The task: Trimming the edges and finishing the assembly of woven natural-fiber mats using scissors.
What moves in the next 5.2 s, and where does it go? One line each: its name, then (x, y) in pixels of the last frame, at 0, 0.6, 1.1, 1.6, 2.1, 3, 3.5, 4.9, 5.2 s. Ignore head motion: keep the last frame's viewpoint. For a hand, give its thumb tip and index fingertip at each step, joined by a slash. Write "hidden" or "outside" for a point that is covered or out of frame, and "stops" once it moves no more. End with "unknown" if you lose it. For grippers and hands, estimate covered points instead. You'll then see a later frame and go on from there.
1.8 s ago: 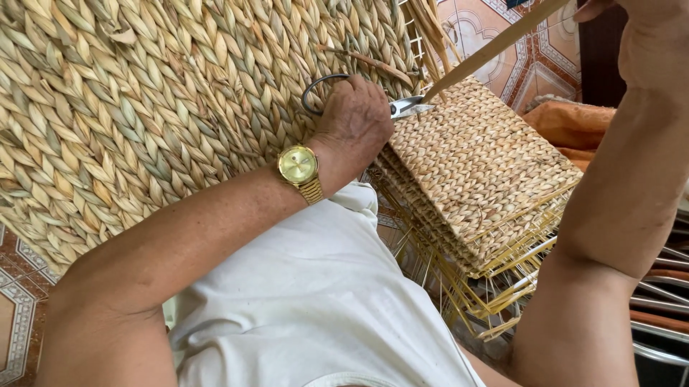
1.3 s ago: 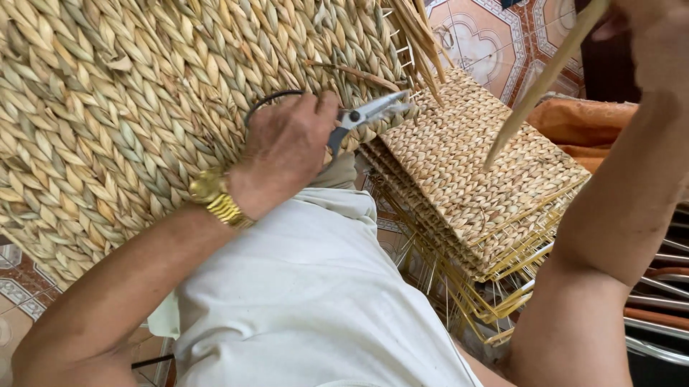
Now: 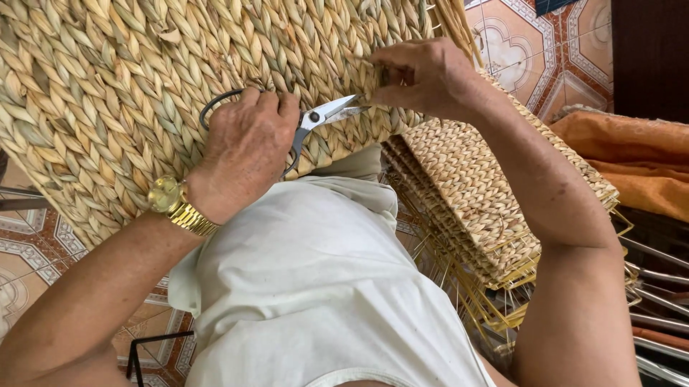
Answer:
metal scissors with dark handles: (304, 121) (332, 111) (338, 108) (305, 95) (278, 146) (308, 141) (234, 101) (281, 73) (214, 78)
left hand: (278, 127)/(279, 110) (305, 115)/(306, 95) (312, 111)/(310, 92) (285, 97)/(275, 96) (247, 143)/(251, 132) (283, 138)/(279, 137) (209, 120)/(203, 98) (249, 78)/(246, 62) (204, 91)/(184, 72)
right hand: (380, 93)/(377, 64) (396, 87)/(401, 83) (391, 92)/(396, 84) (460, 13)/(461, 23) (360, 117)/(364, 119) (370, 115)/(377, 118) (347, 119)/(361, 100) (347, 32)/(357, 39) (328, 2)/outside

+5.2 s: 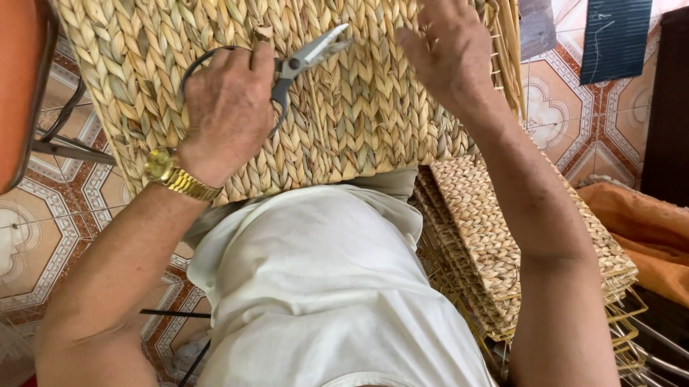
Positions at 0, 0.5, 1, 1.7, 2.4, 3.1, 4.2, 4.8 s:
metal scissors with dark handles: (286, 70) (300, 78) (306, 68) (243, 56) (272, 29) outside outside outside
left hand: (274, 79)/(261, 58) (273, 78)/(270, 59) (279, 72)/(275, 47) (217, 77)/(208, 45) (241, 43)/(234, 17) (191, 30)/outside outside outside
right hand: (409, 25)/(416, 10) (384, 31)/(387, 49) (379, 26)/(391, 44) outside outside outside outside outside

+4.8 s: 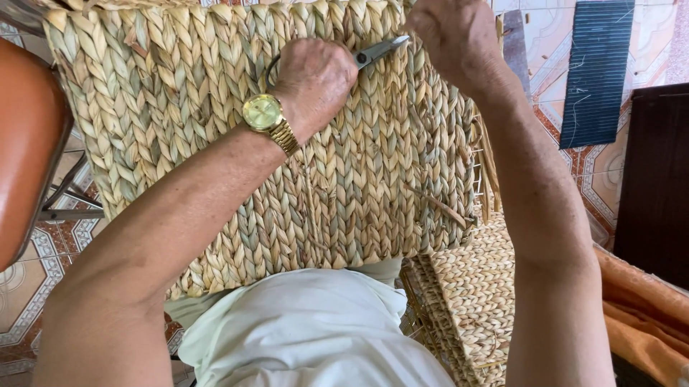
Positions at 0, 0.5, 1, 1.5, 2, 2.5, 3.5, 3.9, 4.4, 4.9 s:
metal scissors with dark handles: (357, 60) (317, 54) (360, 55) (297, 46) (369, 99) (379, 101) (329, 118) (323, 122) (350, 124) (355, 119)
left hand: (325, 62)/(316, 70) (288, 76)/(286, 53) (332, 56)/(326, 41) (269, 64)/(270, 46) (339, 101)/(345, 70) (351, 101)/(345, 83) (299, 121)/(297, 102) (296, 126)/(292, 105) (324, 123)/(322, 107) (332, 118)/(327, 103)
right hand: (411, 20)/(419, 29) (387, 47)/(390, 47) (411, 23)/(423, 35) (416, 85)/(432, 76) (443, 83)/(441, 94) (434, 84)/(444, 92) (397, 92)/(408, 83) (399, 85)/(408, 96) (405, 93)/(417, 98) (429, 131)/(440, 110)

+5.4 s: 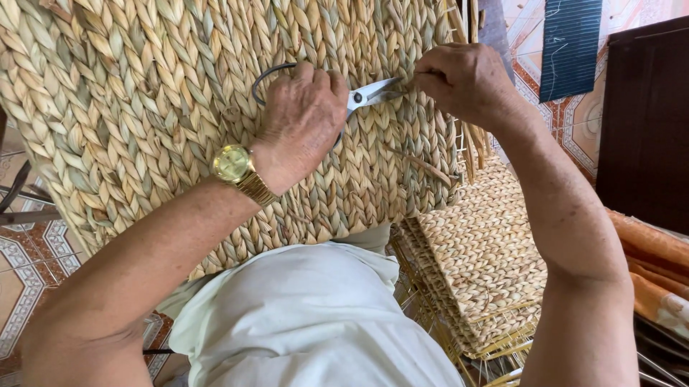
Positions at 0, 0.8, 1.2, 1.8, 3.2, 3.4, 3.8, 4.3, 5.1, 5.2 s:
metal scissors with dark handles: (351, 101) (352, 77) (397, 108) (410, 108) (398, 166) (413, 162) (409, 162) (411, 167) (346, 103) (329, 112)
left hand: (330, 106)/(321, 84) (341, 87)/(327, 72) (367, 106)/(371, 84) (380, 117)/(376, 109) (369, 166)/(377, 147) (390, 161)/(392, 143) (389, 163)/(390, 146) (390, 162)/(393, 142) (326, 110)/(320, 103) (300, 122)/(302, 113)
right hand: (419, 68)/(424, 78) (468, 57)/(467, 48) (453, 93)/(463, 99) (459, 92)/(470, 99) (472, 146)/(479, 148) (470, 155)/(476, 154) (468, 156)/(474, 156) (469, 152)/(473, 152) (497, 141)/(506, 127) (428, 157)/(439, 132)

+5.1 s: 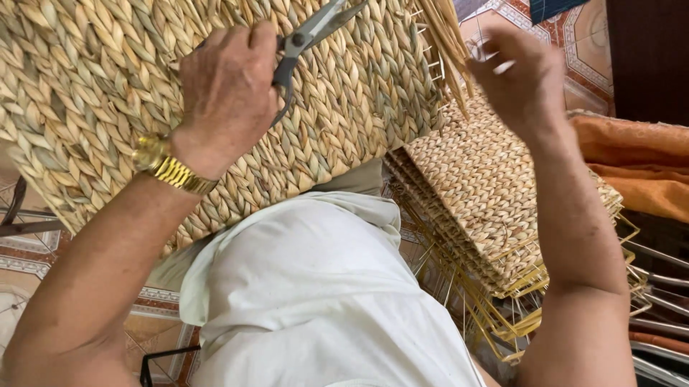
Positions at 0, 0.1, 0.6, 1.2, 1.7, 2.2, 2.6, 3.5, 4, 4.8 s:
metal scissors with dark handles: (291, 48) (276, 63) (212, 93) (264, 148) (321, 126) (332, 127) (145, 139) (137, 97) (19, 134) (159, 61)
left hand: (271, 61)/(261, 54) (249, 82)/(246, 70) (198, 109)/(182, 94) (249, 153)/(244, 146) (298, 137)/(294, 124) (316, 134)/(312, 131) (141, 165)/(123, 146) (105, 114)/(92, 92) (30, 156)/(4, 138) (126, 79)/(115, 51)
right hand: (475, 58)/(483, 39) (401, 94)/(409, 63) (459, 75)/(467, 52) (363, 87)/(367, 85) (393, 67)/(384, 62) (390, 86)/(387, 74) (415, 3)/outside (142, 31)/(159, 30) (177, 10)/outside outside

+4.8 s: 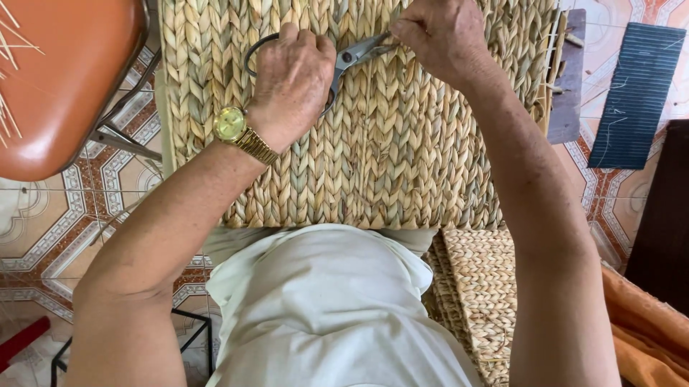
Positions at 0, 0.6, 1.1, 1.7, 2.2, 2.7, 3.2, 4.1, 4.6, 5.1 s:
metal scissors with dark handles: (340, 61) (347, 63) (328, 51) (289, 63) (155, 99) (149, 112) (144, 97) (336, 156) (360, 148) (228, 120)
large woven fiber mat: (353, 91) (353, 91) (353, 91) (353, 91) (357, 99) (362, 118) (352, 111) (344, 129) stops
left hand: (306, 61)/(313, 37) (314, 70)/(320, 44) (299, 67)/(298, 56) (254, 77)/(255, 51) (181, 117)/(167, 111) (179, 138)/(165, 131) (180, 116)/(161, 114) (306, 167)/(316, 143) (333, 152)/(334, 137) (253, 130)/(238, 132)
right hand: (397, 18)/(409, 37) (393, 17)/(402, 27) outside outside (537, 110)/(524, 123) (567, 108)/(549, 115) (534, 128)/(523, 141) (419, 109)/(413, 107) (425, 111)/(426, 117) unknown

